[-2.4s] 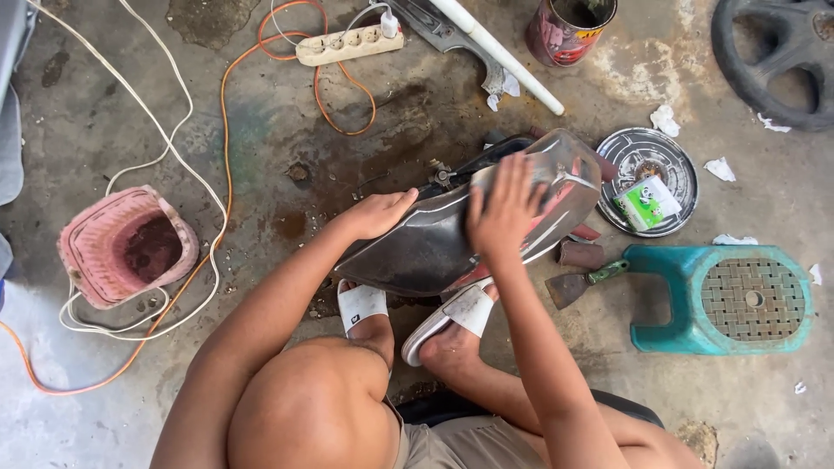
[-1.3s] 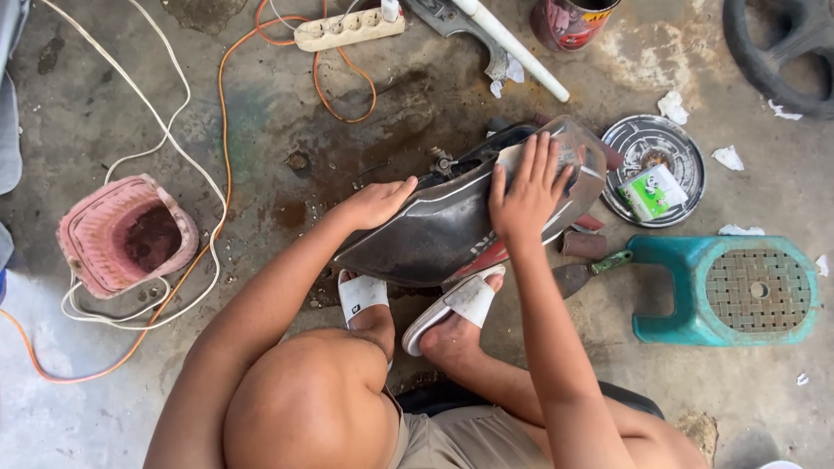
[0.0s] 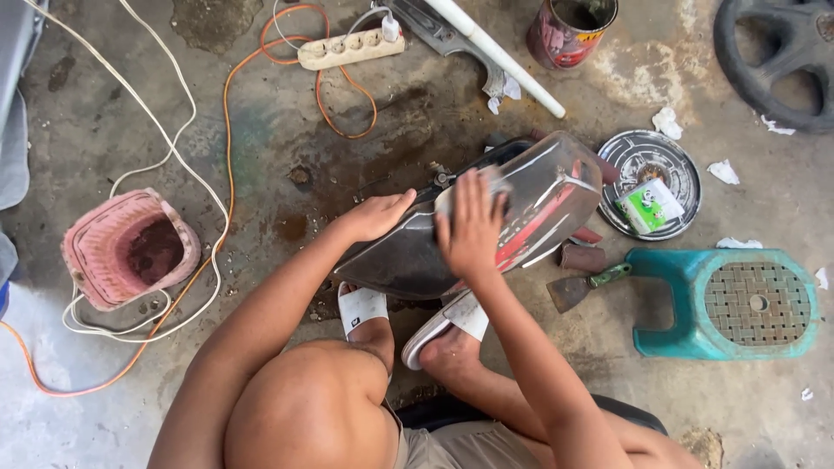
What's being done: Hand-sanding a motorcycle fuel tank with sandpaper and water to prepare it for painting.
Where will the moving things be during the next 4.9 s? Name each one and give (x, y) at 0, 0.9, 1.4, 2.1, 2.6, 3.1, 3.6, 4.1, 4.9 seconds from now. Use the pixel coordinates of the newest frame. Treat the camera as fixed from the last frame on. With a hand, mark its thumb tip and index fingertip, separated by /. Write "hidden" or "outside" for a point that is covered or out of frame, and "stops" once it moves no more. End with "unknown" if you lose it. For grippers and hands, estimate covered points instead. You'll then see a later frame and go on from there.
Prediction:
grey piece of sandpaper: (469, 197) (486, 187) (517, 178) (506, 184) (514, 179) (473, 199) (489, 194) (508, 186) (509, 185)
right hand: (438, 214)/(459, 178) (455, 207)/(477, 167) (486, 185)/(519, 152) (476, 196)/(505, 158) (482, 188)/(516, 154) (438, 219)/(460, 181) (456, 214)/(478, 175) (475, 199)/(506, 164) (476, 192)/(508, 160)

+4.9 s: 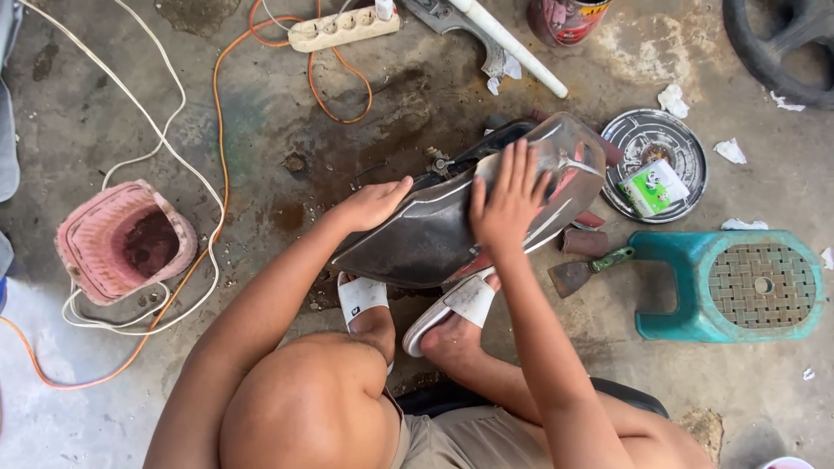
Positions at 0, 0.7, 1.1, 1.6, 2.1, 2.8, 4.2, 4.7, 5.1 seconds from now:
grey piece of sandpaper: (508, 171) (503, 172) (500, 172) (515, 162) (514, 160) (485, 180) (489, 167) (474, 180) (489, 177)
right hand: (475, 178)/(508, 144) (470, 183)/(498, 146) (468, 183)/(494, 144) (482, 171)/(515, 135) (481, 168)/(515, 134) (453, 196)/(474, 158) (456, 173)/(489, 140) (440, 198)/(464, 158) (458, 188)/(483, 151)

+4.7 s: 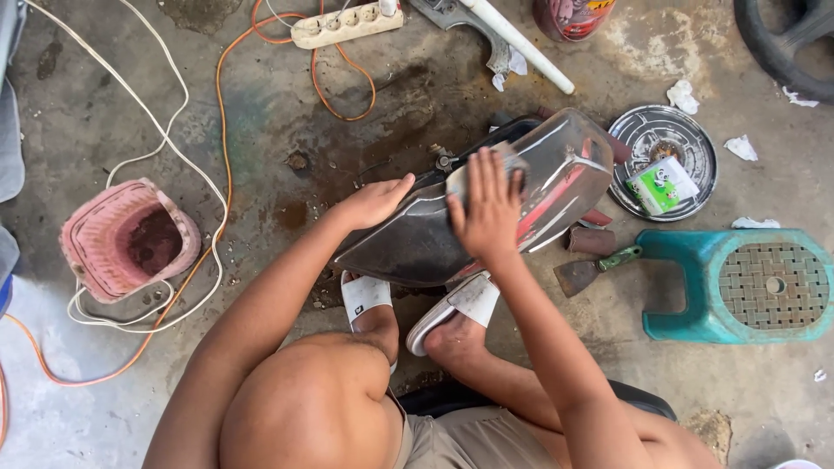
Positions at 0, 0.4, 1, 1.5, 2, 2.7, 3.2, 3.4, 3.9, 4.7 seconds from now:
grey piece of sandpaper: (483, 177) (498, 174) (474, 184) (485, 178) (518, 159) (506, 172) (523, 160) (476, 182) (513, 167) (507, 169)
right hand: (448, 196)/(472, 155) (467, 186)/(493, 148) (441, 203)/(463, 163) (450, 198)/(473, 157) (484, 171)/(518, 137) (474, 184)/(502, 145) (488, 169)/(524, 135) (442, 204)/(462, 163) (480, 180)/(512, 141) (475, 183)/(504, 143)

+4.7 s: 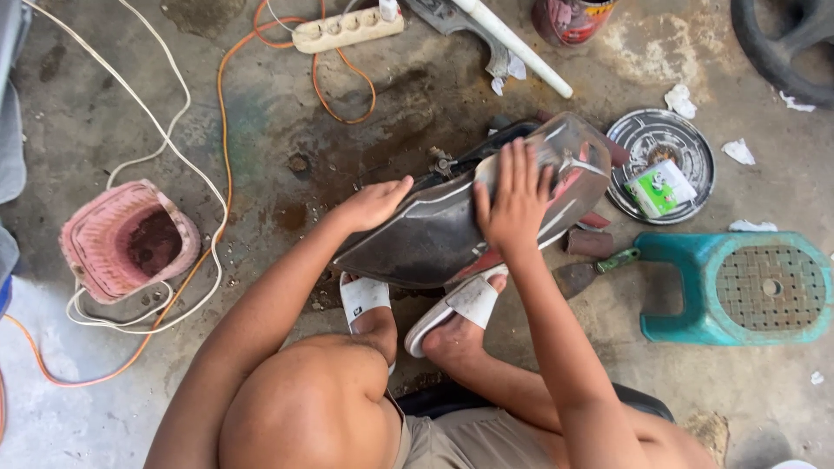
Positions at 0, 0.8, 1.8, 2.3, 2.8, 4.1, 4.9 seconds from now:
grey piece of sandpaper: (508, 171) (522, 169) (537, 168) (521, 182) (469, 227) (529, 177) (498, 198)
right hand: (476, 185)/(506, 145) (489, 180)/(523, 143) (499, 173)/(539, 142) (485, 191)/(524, 156) (430, 241)/(462, 209) (492, 184)/(533, 154) (462, 207)/(497, 175)

